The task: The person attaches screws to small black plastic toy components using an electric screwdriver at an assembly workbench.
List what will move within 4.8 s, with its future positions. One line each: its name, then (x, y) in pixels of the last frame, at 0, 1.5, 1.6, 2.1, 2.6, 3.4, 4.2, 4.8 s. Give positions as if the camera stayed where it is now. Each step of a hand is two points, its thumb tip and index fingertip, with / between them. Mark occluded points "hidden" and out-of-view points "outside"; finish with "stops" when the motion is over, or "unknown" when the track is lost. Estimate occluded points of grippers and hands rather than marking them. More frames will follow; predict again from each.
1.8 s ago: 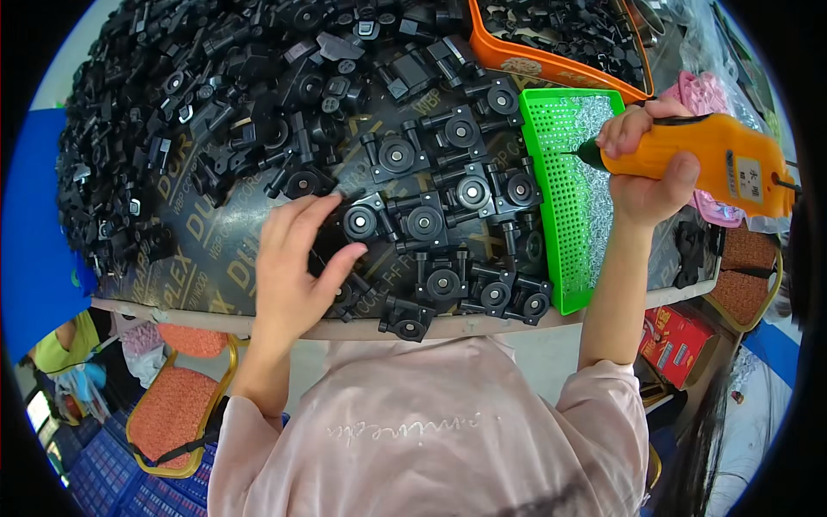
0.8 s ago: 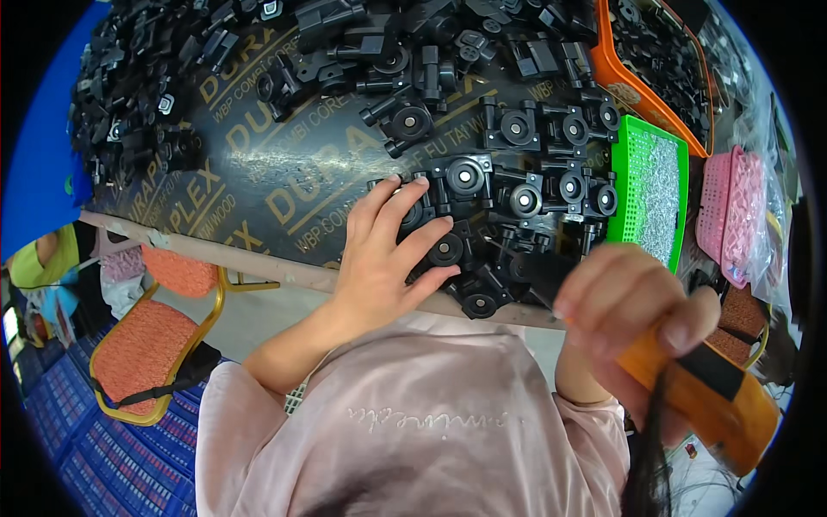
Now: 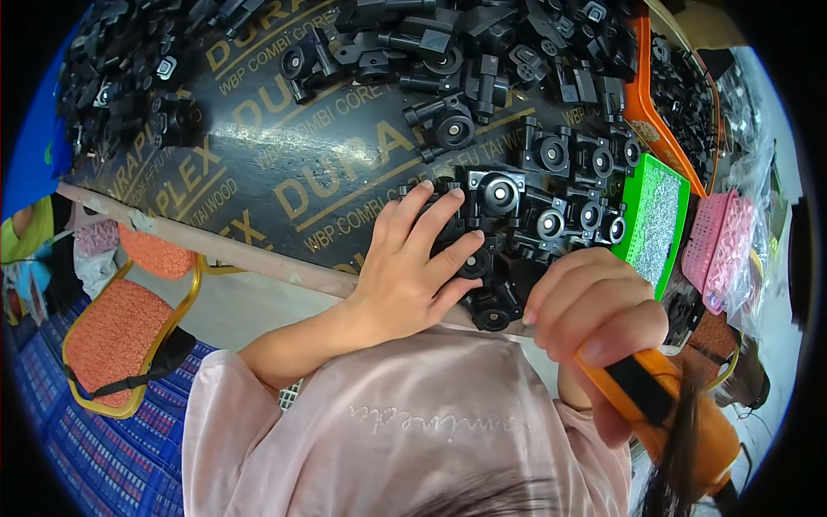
orange electric screwdriver: (640, 388) (733, 256) (731, 258) (730, 259) (737, 307) (641, 338) (738, 306) (730, 266)
left hand: (468, 283)/(475, 238) (419, 239)/(439, 198) (418, 235)/(437, 195) (414, 236)/(426, 190) (429, 232)/(438, 185) (446, 241)/(456, 193) (385, 270)/(430, 202) (413, 250)/(418, 186)
right hand: (588, 458)/(591, 348) (742, 271)/(729, 210) (740, 275)/(728, 215) (740, 271)/(727, 211) (753, 393)/(773, 300) (616, 343)/(593, 301) (747, 355)/(759, 279) (740, 286)/(734, 218)

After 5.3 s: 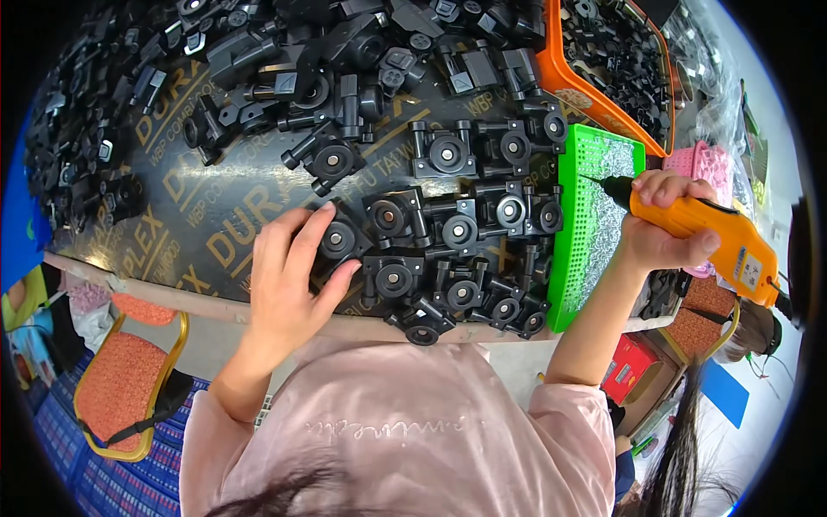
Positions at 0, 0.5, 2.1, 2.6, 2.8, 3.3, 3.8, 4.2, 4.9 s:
orange electric screwdriver: (700, 233) (614, 381) (705, 243) (701, 231) (699, 232) (656, 391) (571, 402) (552, 412) (590, 403)
black plastic toy component: (337, 239) (344, 224) (329, 207) stops
black plastic toy component: (393, 278) (393, 278) (389, 262) (389, 263) (392, 262) (402, 259) (409, 260) stops
left hand: (349, 265)/(329, 206) (361, 251)/(342, 191) (385, 291)/(411, 263) (382, 299)/(399, 280) (386, 295)/(395, 267) (392, 285)/(400, 239) (399, 287)/(403, 237) (401, 291)/(407, 243) (405, 288)/(412, 244)
right hand: (714, 255)/(692, 181) (616, 475)/(633, 356) (718, 268)/(702, 187) (712, 263)/(693, 174) (710, 259)/(689, 175) (656, 469)/(693, 379) (549, 414)/(551, 376) (523, 461)/(515, 374) (550, 462)/(500, 394)

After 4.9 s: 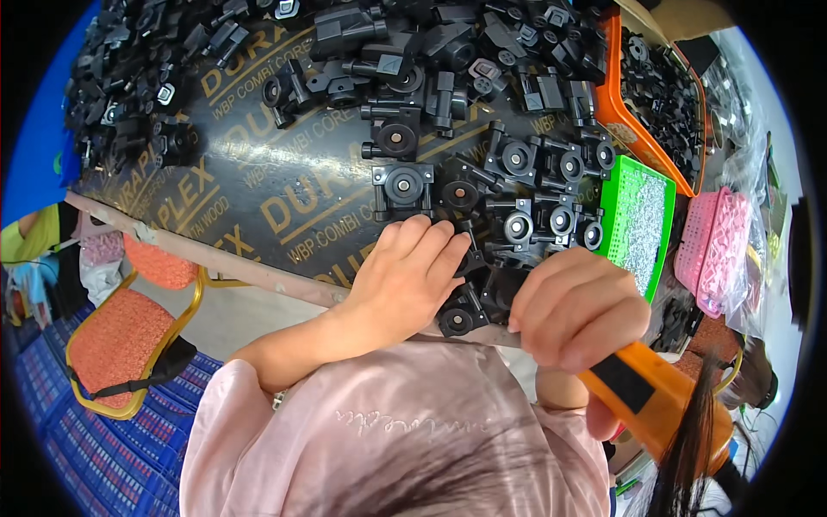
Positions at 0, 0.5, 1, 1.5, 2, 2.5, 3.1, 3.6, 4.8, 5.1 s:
orange electric screwdriver: (633, 381) (700, 370) (702, 354) (695, 364) (695, 349) (696, 329) (693, 313) (692, 322) (699, 286) (698, 291)
black plastic toy component: (460, 193) (460, 193) (411, 183) hidden hidden hidden hidden hidden hidden hidden
black plastic toy component: (465, 255) (455, 251) (405, 246) (230, 351) hidden hidden hidden hidden hidden hidden
black plastic toy component: (459, 317) (459, 317) (459, 317) (459, 317) (459, 317) (461, 268) (253, 288) hidden hidden hidden
black plastic toy component: (510, 294) (510, 294) (510, 294) (510, 294) (510, 294) (509, 276) hidden hidden hidden hidden
black plastic toy component: (517, 226) (517, 226) (517, 226) (517, 226) (517, 226) (517, 226) (517, 226) (517, 226) (385, 264) (396, 266)
black plastic toy component: (516, 158) (516, 158) (516, 158) (516, 158) (516, 158) (516, 158) (516, 158) (516, 158) (440, 176) (369, 218)
left hand: (452, 283)/(468, 240) (451, 264)/(498, 192) (398, 257)/(430, 192) (224, 397)/(250, 340) (287, 336)/(286, 293) (485, 312)/(526, 277) (267, 276)/(266, 267) (403, 359)/(459, 280) (419, 209)/(457, 164) (354, 237)/(373, 181)
right hand: (591, 443)/(563, 367) (686, 430)/(701, 360) (699, 395)/(717, 319) (690, 411)/(714, 333) (694, 397)/(718, 310) (692, 329)/(714, 312) (695, 326)/(714, 300) (689, 330)/(711, 311) (682, 282)/(717, 292) (682, 282)/(717, 294)

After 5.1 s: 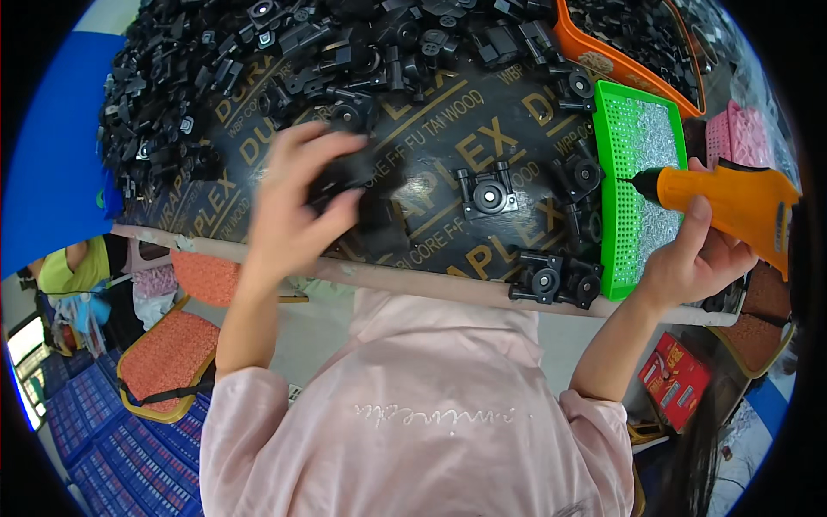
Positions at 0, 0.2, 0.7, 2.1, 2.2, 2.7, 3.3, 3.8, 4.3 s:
orange electric screwdriver: (724, 200) (722, 209) (719, 218) (733, 226) (733, 225) (726, 233) stops
black plastic toy component: (543, 280) (543, 280) (543, 280) (543, 280) (543, 280) (497, 265) (444, 248) (331, 332) hidden
black plastic toy component: (583, 287) (583, 287) (583, 287) (583, 287) (583, 287) (533, 255) (458, 213) (356, 305) hidden
black plastic toy component: (581, 174) (581, 174) (581, 174) (581, 174) (581, 174) hidden hidden (530, 188) (516, 201)
black plastic toy component: (339, 181) (262, 326) hidden hidden hidden hidden hidden hidden hidden
black plastic toy component: (579, 85) (579, 85) (579, 85) (579, 85) (579, 85) (579, 85) (545, 88) (541, 146) (524, 156)
left hand: (341, 209)/(344, 155) (258, 350)/(280, 322) (329, 344)/(337, 301) (462, 346)/(522, 274) (486, 337)/(560, 265) (554, 282)/(574, 266) (444, 264)/(449, 221) (317, 354)/(343, 326) (329, 267)/(322, 254)
right hand: (696, 188)/(742, 193) (709, 205)/(744, 209) (705, 214)/(746, 216) (708, 221)/(752, 233) (708, 222)/(755, 238) (544, 184)/(551, 127) (526, 99)/(552, 71) (513, 203)/(524, 164) (507, 212)/(514, 169)

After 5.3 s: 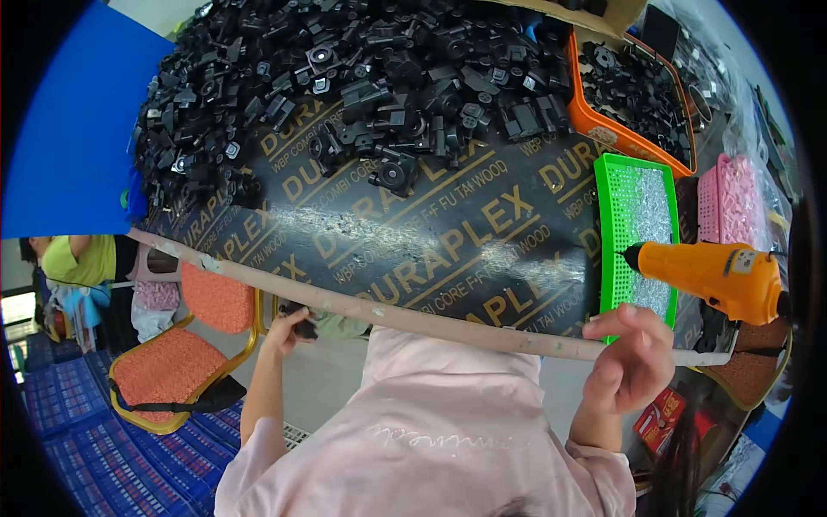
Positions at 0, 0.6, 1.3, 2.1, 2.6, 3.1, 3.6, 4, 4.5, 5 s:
left hand: (304, 312)/(308, 309) (329, 116)/(314, 77) (506, 162)/(495, 108) (455, 309)/(471, 257) (458, 320)/(466, 284) (474, 258)/(496, 233) (488, 249)/(512, 225) (503, 229)/(517, 202) (509, 185)/(526, 153) (502, 206)/(511, 195)
right hand: (604, 383)/(640, 332) (480, 49)/(514, 24) (515, 179)/(541, 142) (542, 305)/(548, 278) (520, 315)/(523, 293) (559, 275)/(554, 240) (566, 267)/(570, 245) (566, 247)/(572, 213) (567, 212)/(571, 184) (579, 234)/(580, 195)

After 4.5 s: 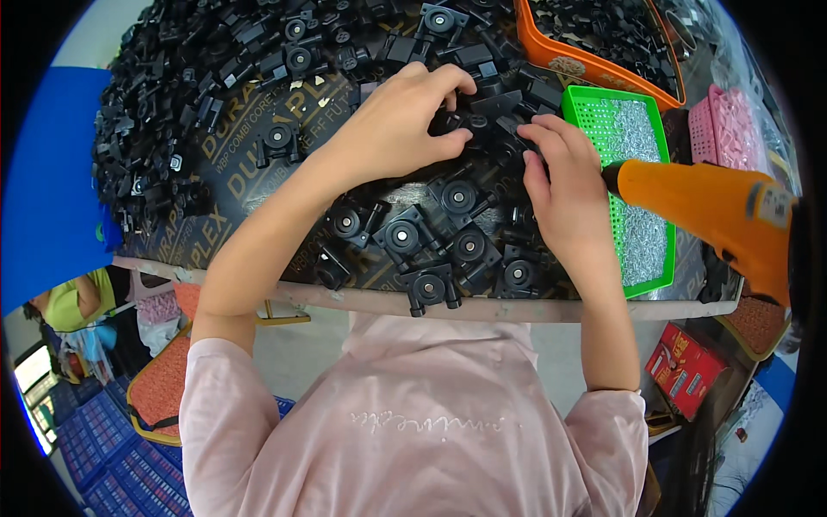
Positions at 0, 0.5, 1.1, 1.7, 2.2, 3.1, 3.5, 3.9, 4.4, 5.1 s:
black plastic toy component with flat plate: (356, 166) (356, 166) (356, 166) (356, 166) (356, 166) (347, 179) (304, 155) (367, 162) (430, 133) (429, 46)
left hand: (456, 135)/(470, 96) (451, 160)/(456, 147) (125, 382)/(96, 317) outside outside (374, 191)/(353, 148) (356, 181)/(324, 109) (409, 200)/(383, 123) (470, 170)/(453, 88) (398, 25)/(451, 38)
right hand: (530, 158)/(528, 124) (550, 181)/(544, 135) (555, 187)/(561, 140) (522, 128)/(520, 86) (502, 106)/(495, 87) (443, 243)/(429, 197) (701, 75)/(685, 58) (590, 26)/(591, 15) (551, 102)/(497, 25) (558, 110)/(553, 37)

